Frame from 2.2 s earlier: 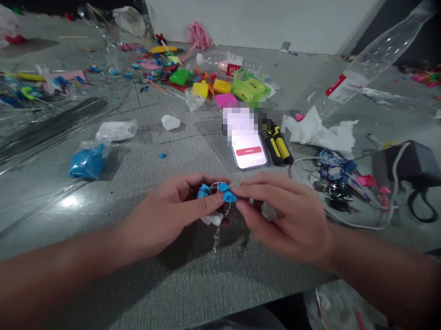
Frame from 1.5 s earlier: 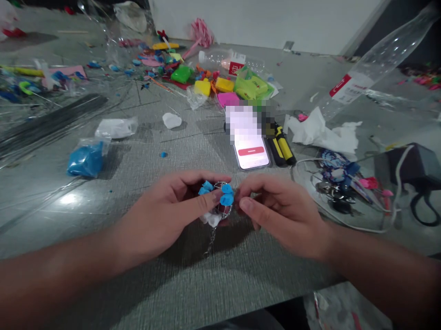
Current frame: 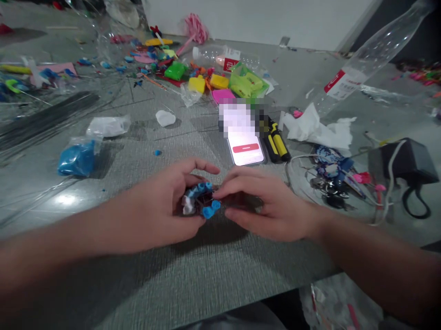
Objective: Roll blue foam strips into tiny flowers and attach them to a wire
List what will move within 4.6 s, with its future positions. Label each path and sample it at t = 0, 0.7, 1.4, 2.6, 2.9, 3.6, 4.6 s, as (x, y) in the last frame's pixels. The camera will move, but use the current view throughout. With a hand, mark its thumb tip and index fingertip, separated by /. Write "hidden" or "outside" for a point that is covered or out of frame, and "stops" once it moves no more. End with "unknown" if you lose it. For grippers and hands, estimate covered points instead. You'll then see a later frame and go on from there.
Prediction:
left hand: (210, 219)/(222, 174) (198, 214)/(197, 208) (194, 216)/(189, 216) (195, 211)/(194, 217) (193, 209)/(193, 216) (195, 208)/(198, 212) (190, 204)/(204, 186)
right hand: (230, 211)/(216, 200) (226, 210)/(217, 205) (215, 211)/(213, 208) (217, 211)/(210, 207) (219, 213)/(210, 209) (223, 206)/(211, 206) (223, 207)/(215, 206)

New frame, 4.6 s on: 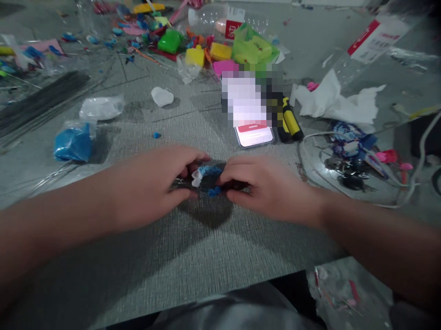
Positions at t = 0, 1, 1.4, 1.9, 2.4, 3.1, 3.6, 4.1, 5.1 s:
wire bracelet with blue and white flowers: (208, 179) hidden hidden hidden (217, 161) hidden hidden hidden (180, 144)
left hand: (193, 187)/(208, 169) (226, 176)/(222, 175) (231, 177)/(226, 175) (225, 175)/(224, 178) (230, 180)/(228, 183) (223, 167)/(230, 159) (228, 170)/(232, 155) (222, 170)/(223, 157) (203, 162)/(200, 146)
right hand: (229, 190)/(220, 189) (240, 180)/(222, 178) (234, 177)/(240, 170) (235, 181)/(240, 173) (239, 186)/(237, 181) (239, 177)/(232, 167) (228, 180)/(233, 170) (234, 172)/(235, 165) (229, 171)/(231, 164)

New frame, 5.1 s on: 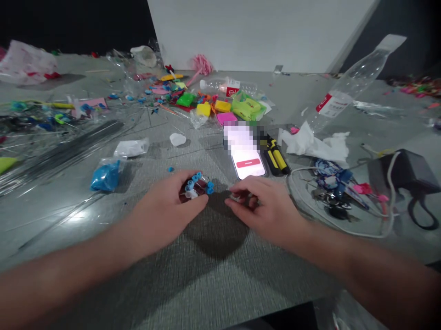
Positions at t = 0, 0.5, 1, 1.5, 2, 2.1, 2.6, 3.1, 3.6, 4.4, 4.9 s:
white foam clay lump: (178, 139) (178, 139) (178, 139) (178, 139) (178, 139) (178, 139) (187, 149) (211, 158) (209, 167) (196, 158) (190, 153)
left hand: (209, 193)/(206, 179) (206, 187)/(208, 173) (169, 169)/(170, 170) (196, 172)/(196, 182) (177, 157)/(185, 143) (176, 156)/(181, 148) (179, 157)/(184, 149) (196, 168)/(207, 151) (210, 180)/(212, 162) (199, 171)/(199, 155) (199, 163)/(193, 148)
right hand: (230, 202)/(231, 195) (227, 201)/(227, 197) (231, 194)/(230, 196) (201, 180)/(199, 172) (219, 165)/(211, 168) (217, 164)/(210, 166) (218, 162)/(219, 167) (220, 164)/(220, 160) (225, 175)/(221, 170) (249, 154)/(250, 168) (298, 121)/(306, 133)

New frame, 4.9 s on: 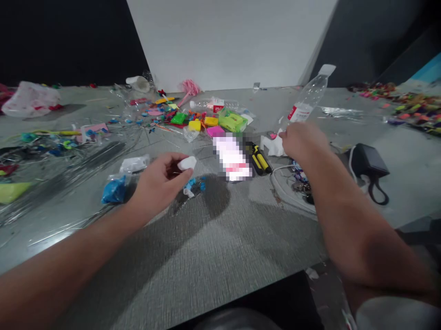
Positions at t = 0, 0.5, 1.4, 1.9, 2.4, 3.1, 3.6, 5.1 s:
wire bracelet with blue and white flowers: (194, 187) (194, 187) (194, 187) (194, 187) (193, 186) (191, 185) (206, 180) (205, 180)
white foam clay lump: (187, 163) (200, 171) (184, 166) (178, 165) (169, 165) stops
left hand: (195, 170)/(189, 159) (205, 178)/(205, 165) (192, 166)/(191, 163) (191, 166)/(192, 166) (206, 177)/(209, 186) (191, 195)/(191, 171) (207, 190)/(208, 170) (206, 195)/(211, 184)
right hand: (272, 130)/(279, 139) (214, 178)/(211, 169) (225, 171)/(229, 184) (210, 183)/(208, 185) (222, 178)/(210, 178) (218, 171)/(216, 170) (225, 165)/(218, 162) (216, 180)/(212, 180)

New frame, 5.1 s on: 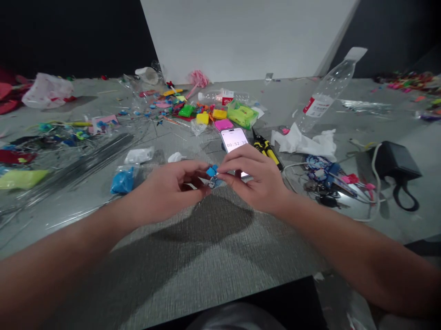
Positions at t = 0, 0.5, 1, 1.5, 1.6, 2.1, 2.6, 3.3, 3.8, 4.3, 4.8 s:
wire bracelet with blue and white flowers: (213, 175) (213, 171) (209, 173) (208, 171) (209, 171) (208, 174) (208, 175) (198, 187) stops
white foam clay lump: (176, 158) (176, 158) (176, 158) (176, 158) (176, 158) (176, 158) (176, 158) (176, 158) (206, 171) (206, 178) (179, 159)
left hand: (213, 190)/(219, 179) (215, 188)/(215, 157) (213, 188)/(214, 164) (211, 186)/(212, 163) (210, 185)/(213, 166) (205, 182)/(215, 169) (208, 187)/(214, 167) (186, 164)/(178, 148) (210, 169)/(211, 163) (217, 183)/(218, 177) (189, 161)/(185, 157)
right hand: (224, 175)/(219, 175) (223, 175)/(225, 169) (216, 174)/(216, 177) (218, 169)/(217, 174) (218, 170)/(216, 173) (220, 167)/(218, 176) (219, 164)/(218, 178) (224, 166)/(225, 176) (222, 170)/(217, 164) (219, 181)/(215, 184) (226, 162)/(226, 165)

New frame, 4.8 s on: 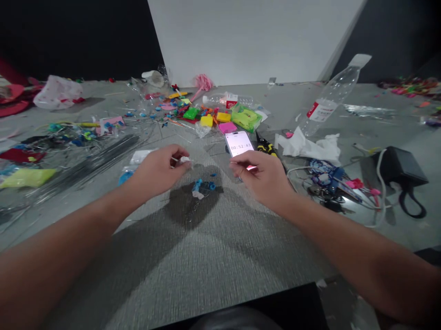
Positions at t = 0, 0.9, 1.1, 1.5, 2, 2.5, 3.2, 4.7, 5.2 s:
wire bracelet with blue and white flowers: (203, 188) (203, 188) (203, 188) (205, 186) (199, 182) (215, 186) (214, 178) (220, 175) (215, 173)
white foam clay lump: (185, 160) (194, 163) (174, 156) (173, 164) (173, 164) (173, 164) hidden hidden hidden
left hand: (194, 163)/(190, 159) (201, 166)/(194, 164) (182, 159)/(177, 153) (209, 188)/(200, 166) (205, 192)/(205, 171) (216, 188)/(223, 175) (209, 177)/(218, 163) (215, 186)/(219, 164) (215, 181)/(219, 157)
right hand: (231, 164)/(231, 168) (246, 151)/(240, 158) (238, 156)/(239, 163) (236, 159)/(229, 161) (230, 166)/(232, 166) (232, 165)/(233, 165) (221, 182)/(224, 174) (217, 194)/(224, 185) (221, 191)/(218, 183)

